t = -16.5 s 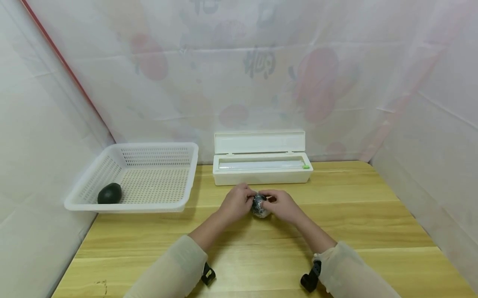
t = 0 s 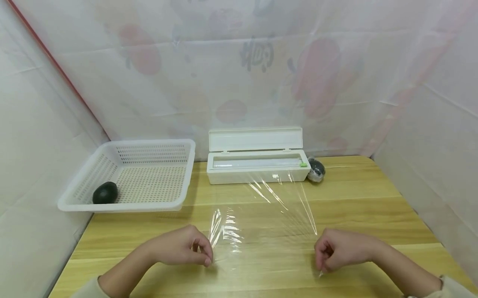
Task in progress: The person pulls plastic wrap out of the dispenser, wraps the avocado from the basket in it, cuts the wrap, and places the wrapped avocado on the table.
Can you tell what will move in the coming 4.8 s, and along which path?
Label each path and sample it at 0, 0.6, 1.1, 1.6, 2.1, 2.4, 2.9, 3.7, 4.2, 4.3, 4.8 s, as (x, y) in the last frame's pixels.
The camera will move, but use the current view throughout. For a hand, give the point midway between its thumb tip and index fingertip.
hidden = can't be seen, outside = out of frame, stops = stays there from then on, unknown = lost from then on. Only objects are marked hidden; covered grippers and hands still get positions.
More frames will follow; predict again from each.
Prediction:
dark green avocado: (105, 193) (105, 193) (105, 193) (105, 193) (105, 193) (105, 193) (106, 194) (112, 191) (111, 184) (111, 179) (135, 160)
left hand: (216, 267) (215, 278) (216, 281) (218, 272) (190, 221) (140, 175) (116, 185) (124, 192) (118, 189) (120, 185) (150, 162)
right hand: (332, 274) (321, 276) (322, 277) (322, 274) (325, 277) stops

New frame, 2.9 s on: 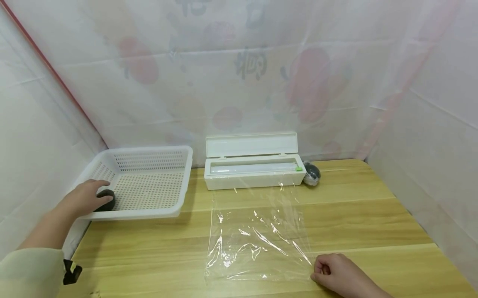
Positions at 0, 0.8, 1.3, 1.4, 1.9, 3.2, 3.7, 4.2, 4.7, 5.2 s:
dark green avocado: (104, 200) (110, 198) (109, 191) (110, 186) (133, 166) (241, 220) (261, 236) stops
left hand: (114, 192) (121, 198) (116, 196) (118, 191) (148, 168) (255, 221) (277, 239) stops

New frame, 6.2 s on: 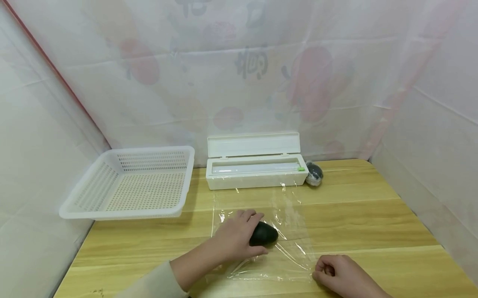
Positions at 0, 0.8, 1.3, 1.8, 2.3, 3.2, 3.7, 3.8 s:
clear plastic wrap sheet: (261, 228) (260, 229) (260, 227) (260, 220) (260, 216) stops
left hand: (272, 234) (225, 284) (222, 277) (222, 258) (223, 245) (227, 233) stops
right hand: (323, 279) (318, 283) (319, 277) (321, 255) (318, 235) (307, 218) (269, 233) (267, 230)

